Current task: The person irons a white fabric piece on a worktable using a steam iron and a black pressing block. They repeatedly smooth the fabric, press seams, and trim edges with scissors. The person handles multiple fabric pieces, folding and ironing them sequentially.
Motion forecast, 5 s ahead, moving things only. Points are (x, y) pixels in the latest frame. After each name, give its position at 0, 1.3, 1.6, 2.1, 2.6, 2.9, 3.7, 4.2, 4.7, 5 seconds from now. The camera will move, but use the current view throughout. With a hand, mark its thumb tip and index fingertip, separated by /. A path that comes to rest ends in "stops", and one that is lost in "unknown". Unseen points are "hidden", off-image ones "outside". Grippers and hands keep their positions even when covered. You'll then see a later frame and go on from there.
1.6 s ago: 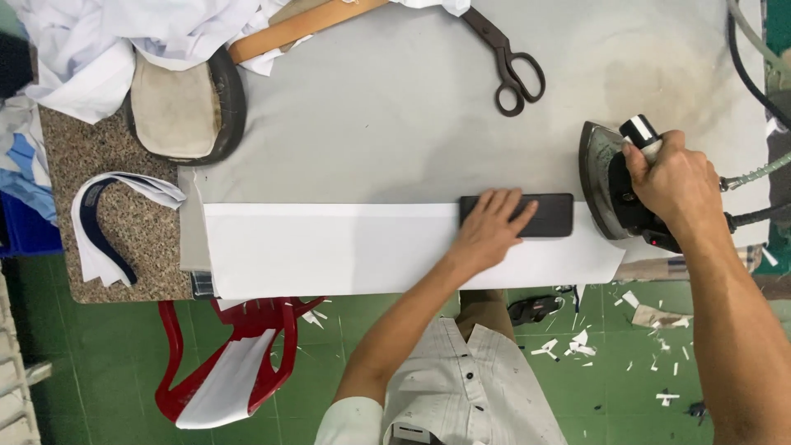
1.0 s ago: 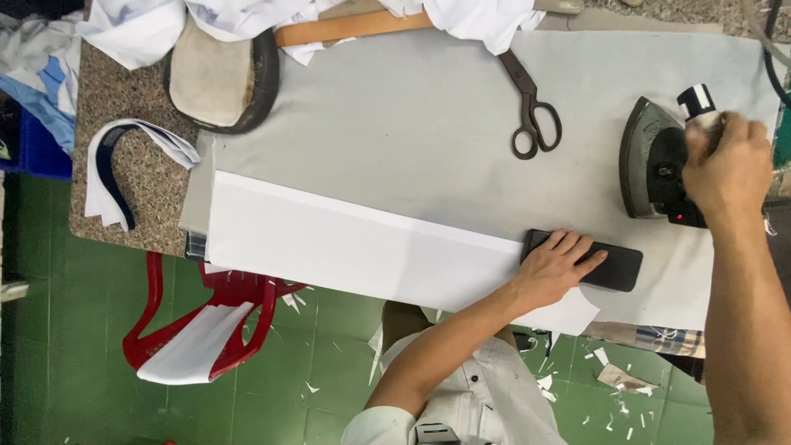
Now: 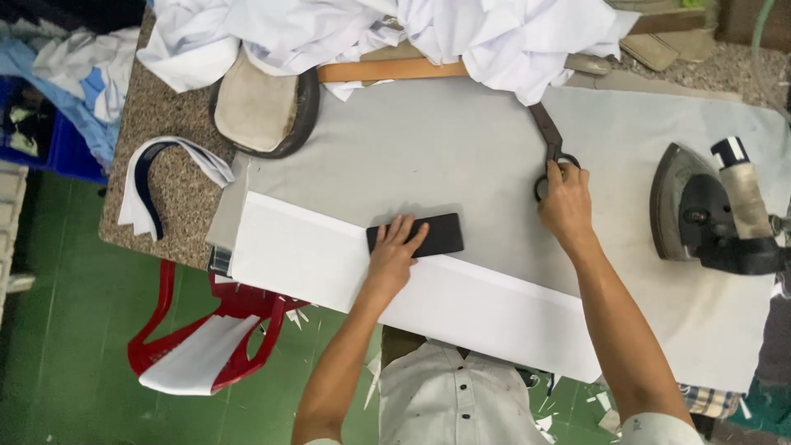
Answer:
black pressing block: (417, 236) (443, 169) (443, 169) (443, 169) (443, 169) (442, 170) (363, 106) stops
large tailor scissors: (552, 146) (400, 215) (384, 203) (415, 162) (538, 143) (529, 115) (529, 126) stops
white fabric shirt panel: (414, 290) (388, 289) (390, 288) (396, 293) (429, 300) (443, 295) (435, 304) (455, 252) (460, 169) (466, 214)
left hand: (413, 260)/(426, 226) (349, 237)/(320, 218) (351, 236)/(324, 216) (353, 238)/(325, 218) (366, 241)/(340, 218) (452, 222)/(441, 189) (358, 258)/(369, 230) (247, 138)/(250, 136) (212, 178)/(214, 161) (286, 245)/(264, 216)
right hand: (552, 202)/(553, 163) (419, 233)/(436, 228) (400, 214)/(421, 214) (418, 210)/(430, 187) (537, 193)/(555, 156) (547, 173)/(542, 152) (536, 300)/(551, 276) (692, 253)/(701, 271) (682, 308)/(678, 292) (590, 326)/(607, 313)

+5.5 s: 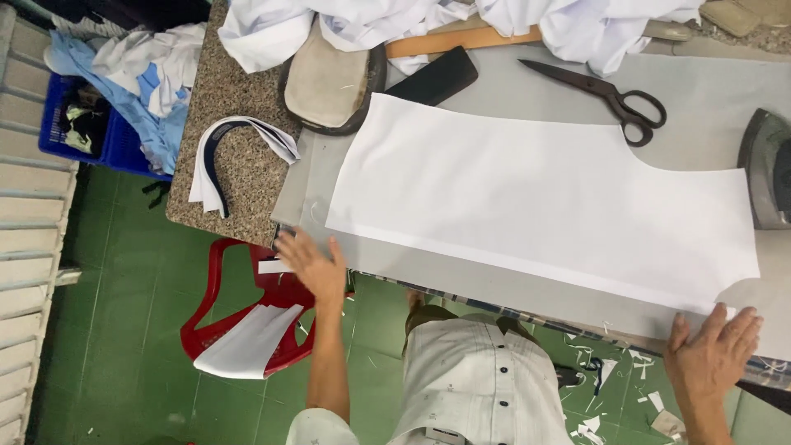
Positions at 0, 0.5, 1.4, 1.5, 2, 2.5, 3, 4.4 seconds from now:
large tailor scissors: (606, 93) (606, 93) (592, 91) (588, 91) (488, 211) (318, 289) (358, 288) (602, 84)
left hand: (330, 238)/(292, 228) (322, 222)/(307, 200) (500, 269)/(481, 239) (477, 272)/(457, 244) (342, 235)/(319, 217) (315, 246)/(306, 227) (318, 248)/(309, 228) (406, 197)/(385, 172)
right hand: (683, 315)/(726, 303) (586, 273)/(605, 246) (626, 137)/(618, 107) (628, 130)/(614, 100) (497, 252)/(501, 238) (328, 308)/(337, 321) (363, 326)/(379, 304) (607, 246)/(629, 221)

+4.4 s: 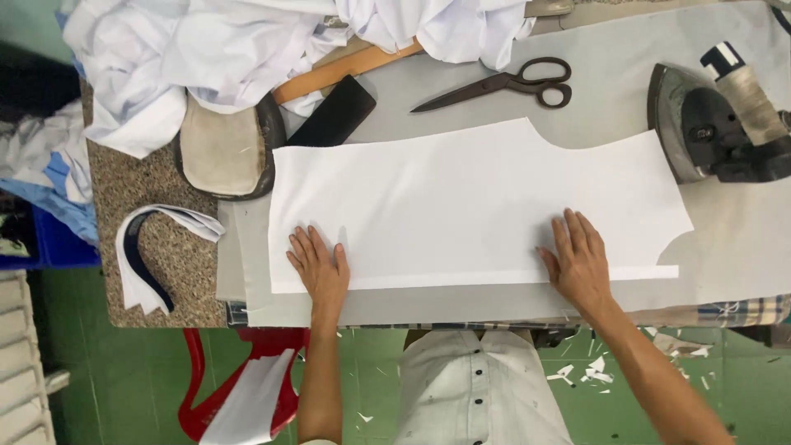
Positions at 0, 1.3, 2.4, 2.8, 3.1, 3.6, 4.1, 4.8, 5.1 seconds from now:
steam iron: (714, 121) (712, 119) (409, 262) (372, 265) (369, 267) (366, 268) (371, 265) (289, 273) (301, 271)
black pressing block: (334, 115) (621, 257) (562, 271) (562, 271) (562, 271) (562, 271) (562, 271) hidden hidden
left hand: (338, 246)/(310, 228) (647, 276)/(627, 238) (301, 293)/(275, 276) (248, 304)/(228, 296) (266, 300)/(246, 290) (283, 298)/(260, 282) (280, 299)/(256, 282) (478, 300)/(478, 291) (483, 266)/(482, 261)
right hand: (540, 245)/(551, 218) (713, 92)/(714, 100) (359, 298)/(366, 271) (313, 301)/(326, 272) (309, 305)/(321, 276) (310, 303)/(309, 274) (308, 301)/(317, 273) (235, 303)/(244, 279) (250, 304)/(261, 278)

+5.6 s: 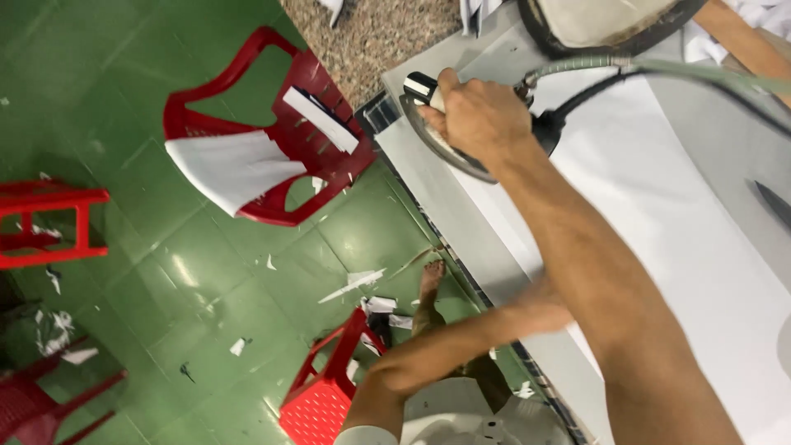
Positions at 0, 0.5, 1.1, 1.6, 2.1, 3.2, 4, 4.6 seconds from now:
steam iron: (460, 126) (661, 186) (563, 277) (653, 392) outside outside outside outside
black pressing block: hidden (502, 114) (469, 155) (529, 249) (578, 320) (619, 375) (629, 389) outside
left hand: (581, 271)/(568, 276) (494, 150)/(501, 114) (457, 180)/(488, 150) (497, 259)/(556, 250) (541, 325)/(603, 321) (593, 389)/(636, 391) (607, 406)/(651, 409) outside
right hand: (419, 110)/(455, 92) (639, 168)/(662, 156) (506, 266)/(534, 260) (588, 368)/(607, 350) outside outside outside outside

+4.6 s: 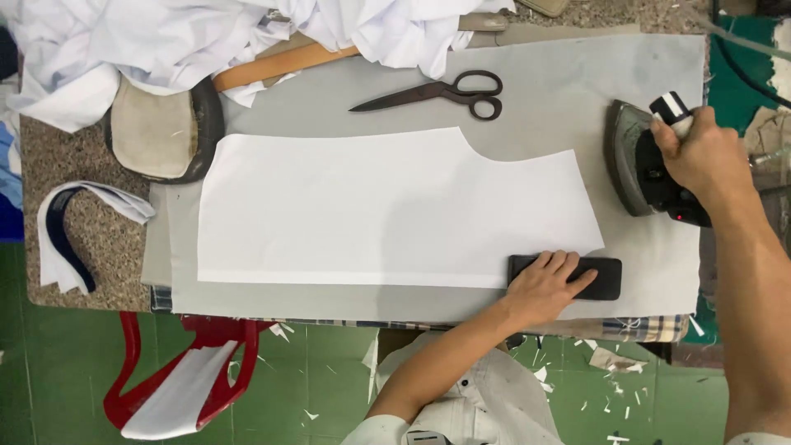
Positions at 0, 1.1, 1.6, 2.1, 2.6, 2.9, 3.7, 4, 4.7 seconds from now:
steam iron: (655, 161) hidden (595, 163) stops
black pressing block: (565, 277) (182, 257) (161, 254) stops
large tailor scissors: (439, 91) (439, 91) (439, 91) (444, 92) (481, 229) (453, 349) (442, 346) (443, 341) (444, 339)
white fabric shirt panel: (395, 210) (395, 210) (395, 210) (395, 210) (402, 212) (364, 200) stops
left hand: (571, 296)/(593, 271) (194, 268)/(174, 246) (180, 255)/(165, 238) (356, 240)/(332, 212) (340, 212)/(317, 179) (265, 189)/(244, 156) (407, 287)/(405, 243) stops
right hand: (654, 126)/(696, 128) (415, 275)/(434, 250) (468, 258)/(479, 239) (477, 107)/(464, 83) (458, 274)/(477, 255) (433, 386)/(442, 365) (429, 382)/(419, 372) (425, 375)/(418, 368) (427, 373)/(418, 367)

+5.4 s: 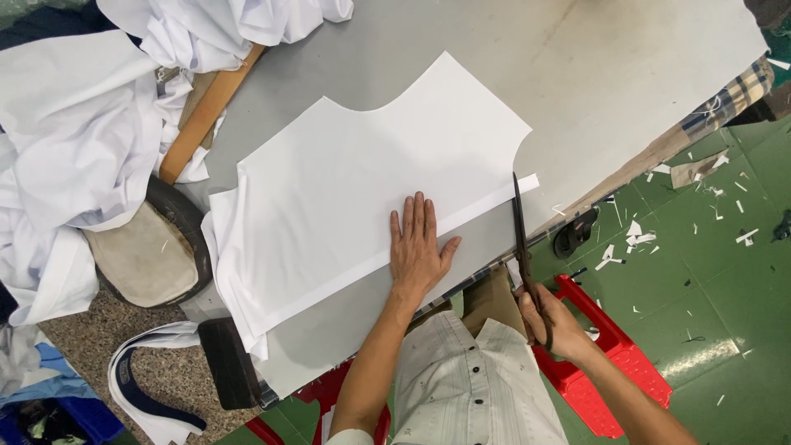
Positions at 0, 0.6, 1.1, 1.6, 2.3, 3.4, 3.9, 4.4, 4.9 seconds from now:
steam iron: outside outside outside outside outside outside (454, 251) (238, 250) (366, 235)
large tailor scissors: (523, 257) (519, 253) (558, 211) (402, 23) stops
white fabric shirt panel: (365, 192) (365, 192) (365, 192) (365, 192) (361, 192) (357, 235) (358, 235) (350, 248) (350, 248)
left hand: (461, 237)/(431, 199) (460, 238)/(430, 201) (459, 238)/(428, 203) (428, 225)/(395, 208) (368, 203)/(323, 200) (575, 247)/(530, 204) (343, 246)/(310, 232) (288, 259)/(257, 249) (292, 256)/(257, 248)
right hand: (519, 290)/(517, 315) (515, 285)/(509, 310) (535, 257)/(538, 248) (460, 45)/(436, 27) (677, 98)/(700, 120) outside (471, 236)/(481, 210) (268, 219)/(287, 186) (396, 198)/(424, 176)

